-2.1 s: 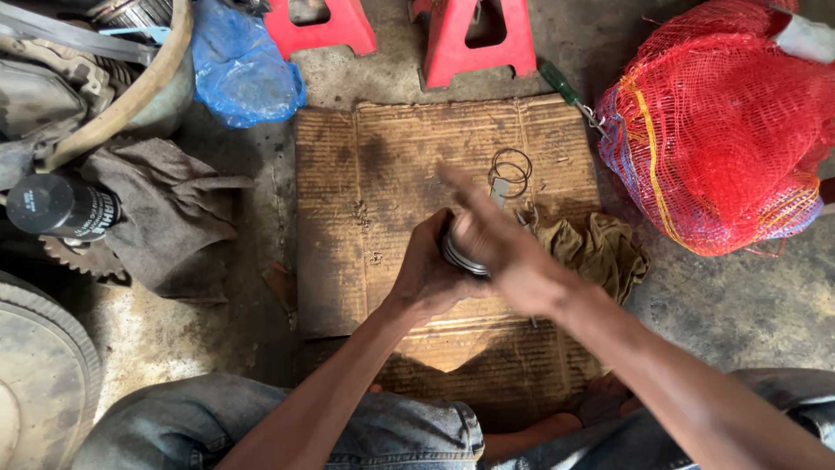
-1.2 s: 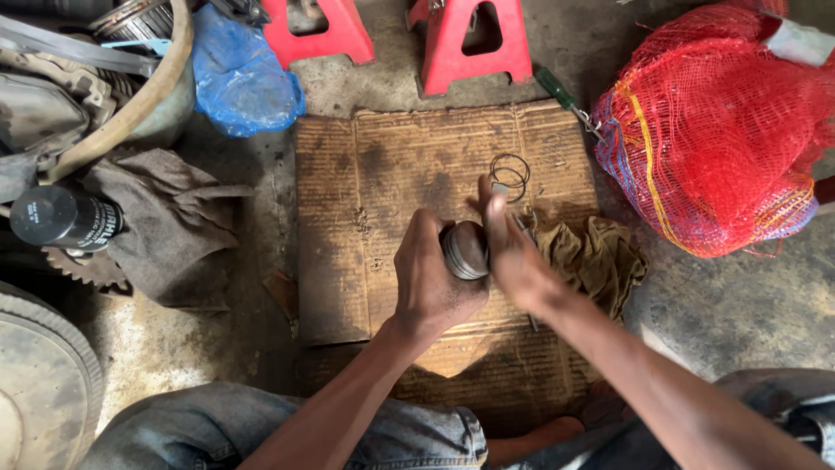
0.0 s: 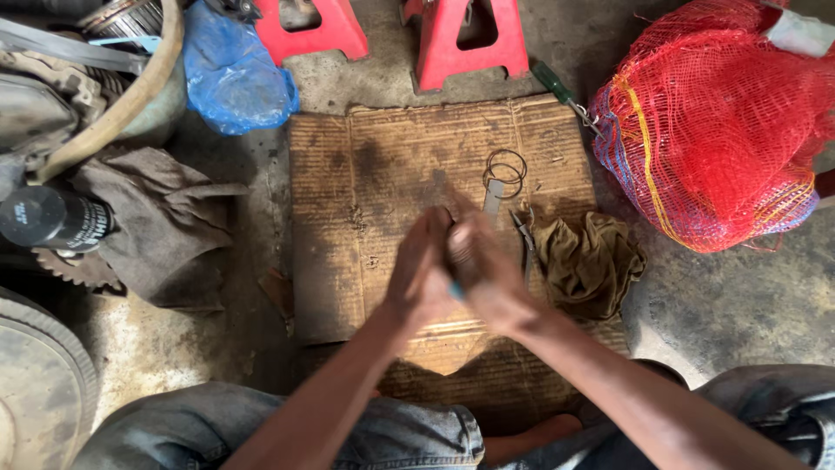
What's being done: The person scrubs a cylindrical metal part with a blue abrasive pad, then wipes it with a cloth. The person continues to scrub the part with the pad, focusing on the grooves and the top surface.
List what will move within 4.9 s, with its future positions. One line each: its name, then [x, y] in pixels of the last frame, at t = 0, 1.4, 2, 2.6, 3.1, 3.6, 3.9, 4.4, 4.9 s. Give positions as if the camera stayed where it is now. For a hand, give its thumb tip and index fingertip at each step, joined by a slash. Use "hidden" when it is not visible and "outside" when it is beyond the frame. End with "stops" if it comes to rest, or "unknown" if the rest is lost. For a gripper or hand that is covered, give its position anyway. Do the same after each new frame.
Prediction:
grooved metal piston: [450, 248] [474, 280] [463, 276] [450, 262] [456, 264] [467, 277] stops
left hand: [476, 291]/[460, 231] [466, 314]/[466, 254] [476, 261]/[461, 243] [453, 217]/[437, 207] [470, 290]/[453, 236] [474, 309]/[468, 247] [481, 294]/[465, 254] [469, 301]/[459, 248] [466, 254]/[463, 241]
right hand: [442, 246]/[450, 180] [477, 187]/[473, 167] [458, 216]/[463, 178] [438, 230]/[456, 184] [456, 213]/[454, 188] [457, 200]/[460, 159] [463, 225]/[463, 180] [460, 244]/[468, 193] [451, 241]/[461, 187]

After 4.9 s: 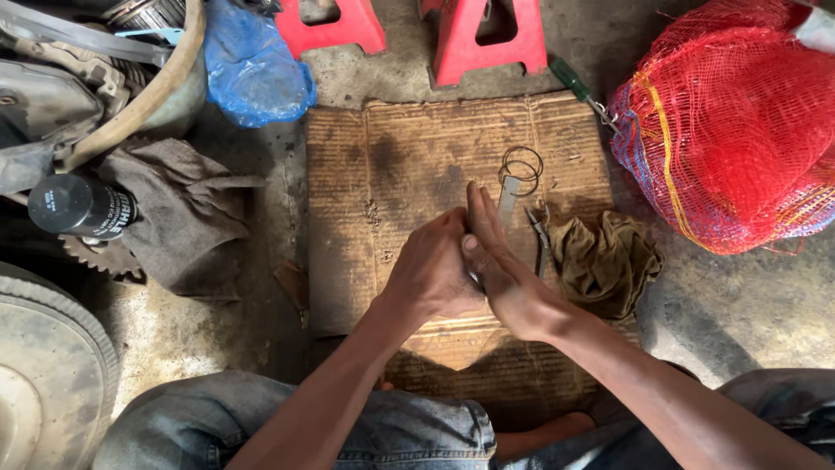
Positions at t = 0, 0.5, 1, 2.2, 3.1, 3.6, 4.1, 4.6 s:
grooved metal piston: [472, 270] [473, 267] [466, 249] [491, 277] [461, 243] [443, 224] [436, 216] [422, 222]
olive-brown cloth: [605, 261] [605, 261] [605, 261] [497, 197] [426, 259] [602, 171] [665, 234] [665, 234]
left hand: [478, 249]/[475, 236] [472, 287]/[462, 235] [497, 286]/[469, 226] [501, 303]/[484, 240] [440, 240]/[468, 212] [474, 266]/[468, 202] [465, 253]/[450, 194] [447, 232]/[431, 197]
right hand: [464, 233]/[475, 181] [465, 221]/[472, 179] [510, 176]/[498, 170] [511, 188]/[506, 171] [440, 279]/[419, 243] [593, 183]/[594, 152] [537, 295]/[568, 244] [506, 314]/[562, 243]

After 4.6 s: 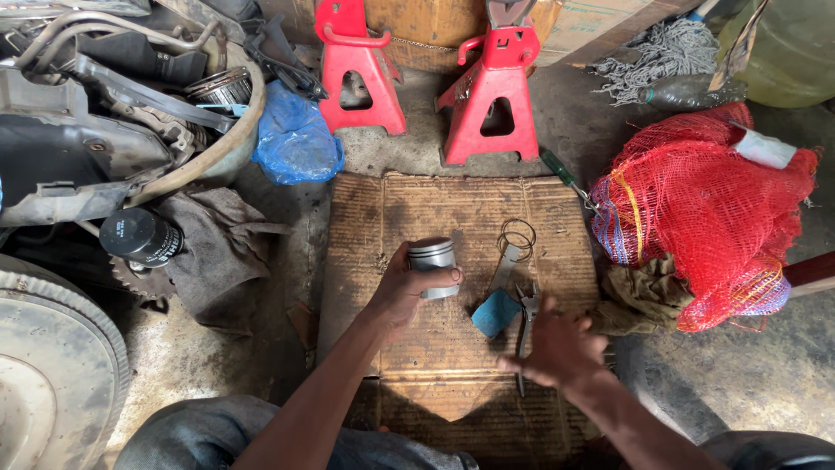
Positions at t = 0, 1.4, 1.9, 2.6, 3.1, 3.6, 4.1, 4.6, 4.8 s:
grooved metal piston: [433, 268] [442, 280] [445, 277] [442, 275] [439, 278] [439, 281] [444, 276] [434, 275] [413, 263]
pliers with reddish handle: [530, 308] [511, 303] [565, 246] [513, 265] [519, 255] [484, 271] [555, 229] [527, 262] [551, 258]
left hand: [455, 277]/[442, 247] [461, 307]/[452, 273] [461, 304]/[455, 269] [463, 299]/[447, 261] [463, 295]/[441, 257] [477, 301]/[449, 262] [465, 296]/[448, 261] [463, 296]/[444, 262] [442, 279]/[426, 258]
right hand: [503, 360]/[554, 297] [506, 313]/[508, 304] [532, 290]/[520, 300] [483, 300]/[475, 321] [500, 294]/[489, 321] [489, 291]/[482, 316] [516, 268]/[508, 301] [503, 281]/[507, 303] [530, 294]/[560, 284]

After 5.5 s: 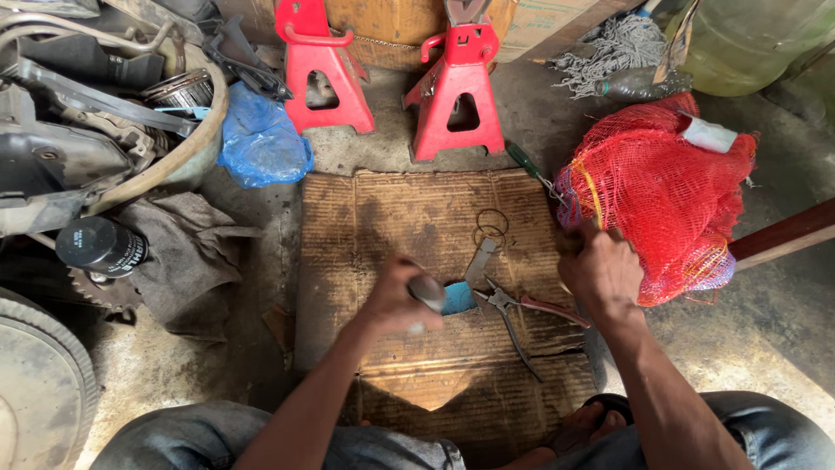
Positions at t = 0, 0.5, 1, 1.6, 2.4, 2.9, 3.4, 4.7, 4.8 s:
grooved metal piston: [425, 294] [397, 264] [351, 228] [348, 225] [427, 283] [430, 294] [430, 294] [419, 280] [428, 286]
blue abrasive pad: [455, 298] [419, 249] [364, 215] [359, 211] [452, 268] [503, 264] hidden [448, 295] [446, 303]
olive-brown cloth: [578, 244] [504, 225] [460, 333] [428, 366] [551, 272] [551, 272] [537, 279] stops
flat metal blade: [479, 264] [479, 264] [446, 301] [464, 309] stops
left hand: [437, 328]/[431, 289] [416, 288]/[412, 265] [378, 248]/[367, 230] [381, 244]/[368, 224] [452, 313]/[436, 281] [420, 270]/[403, 239] [349, 218]/[405, 224] [429, 305]/[416, 274] [436, 311]/[425, 280]
right hand: [575, 243]/[574, 240] [505, 242]/[503, 202] [475, 357]/[443, 343] [436, 392]/[407, 375] [464, 286]/[470, 252] [512, 241]/[499, 243] [528, 262]/[534, 250] [459, 300]/[461, 280] [454, 315]/[456, 300]

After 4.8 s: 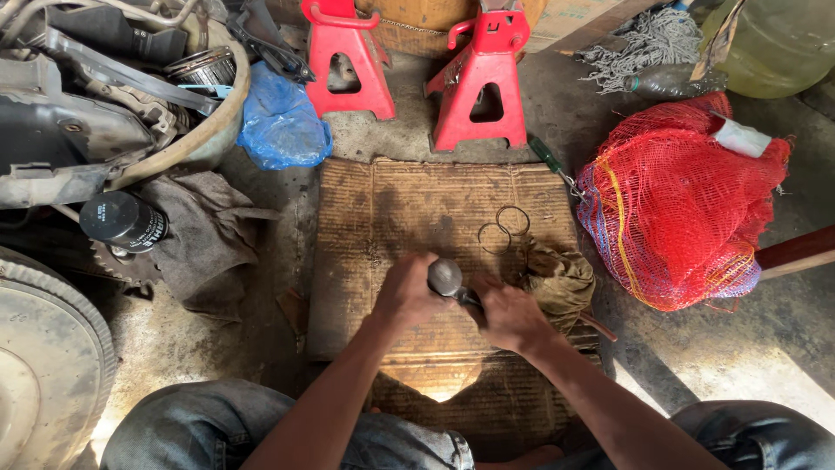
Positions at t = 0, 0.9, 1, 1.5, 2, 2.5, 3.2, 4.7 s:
blue abrasive pad: [467, 298] [442, 267] [446, 284] [442, 262] [448, 288] [451, 261] [471, 260] [453, 275]
left hand: [452, 303]/[441, 272] [467, 300]/[449, 275] [460, 300]/[443, 275] [462, 301]/[447, 275] [431, 256]/[442, 265] [440, 260]/[451, 265] [469, 291]/[451, 273] [457, 300]/[443, 268]
right hand: [469, 308]/[472, 293] [453, 251]/[473, 256] [457, 260]/[479, 263] [455, 243]/[469, 254] [458, 273]/[471, 271] [463, 240]/[475, 252] [488, 241]/[493, 255] [463, 264]/[466, 268]

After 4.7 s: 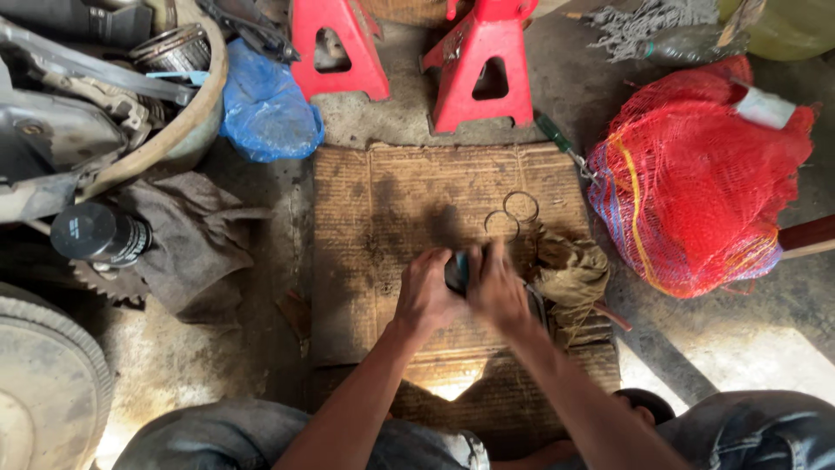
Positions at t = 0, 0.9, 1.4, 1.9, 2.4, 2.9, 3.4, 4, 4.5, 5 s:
blue abrasive pad: [462, 268] [464, 250] [457, 258] [462, 263] [462, 250] [468, 271] [452, 247] [455, 253] [472, 275] [525, 264]
right hand: [473, 256]/[475, 260] [472, 252]/[475, 242] [468, 240]/[472, 239] [477, 245]/[487, 253] [471, 236]/[486, 237] [478, 249]/[488, 257] [468, 243]/[472, 238] [465, 231]/[481, 239] [479, 255]/[487, 252] [535, 242]/[550, 237]

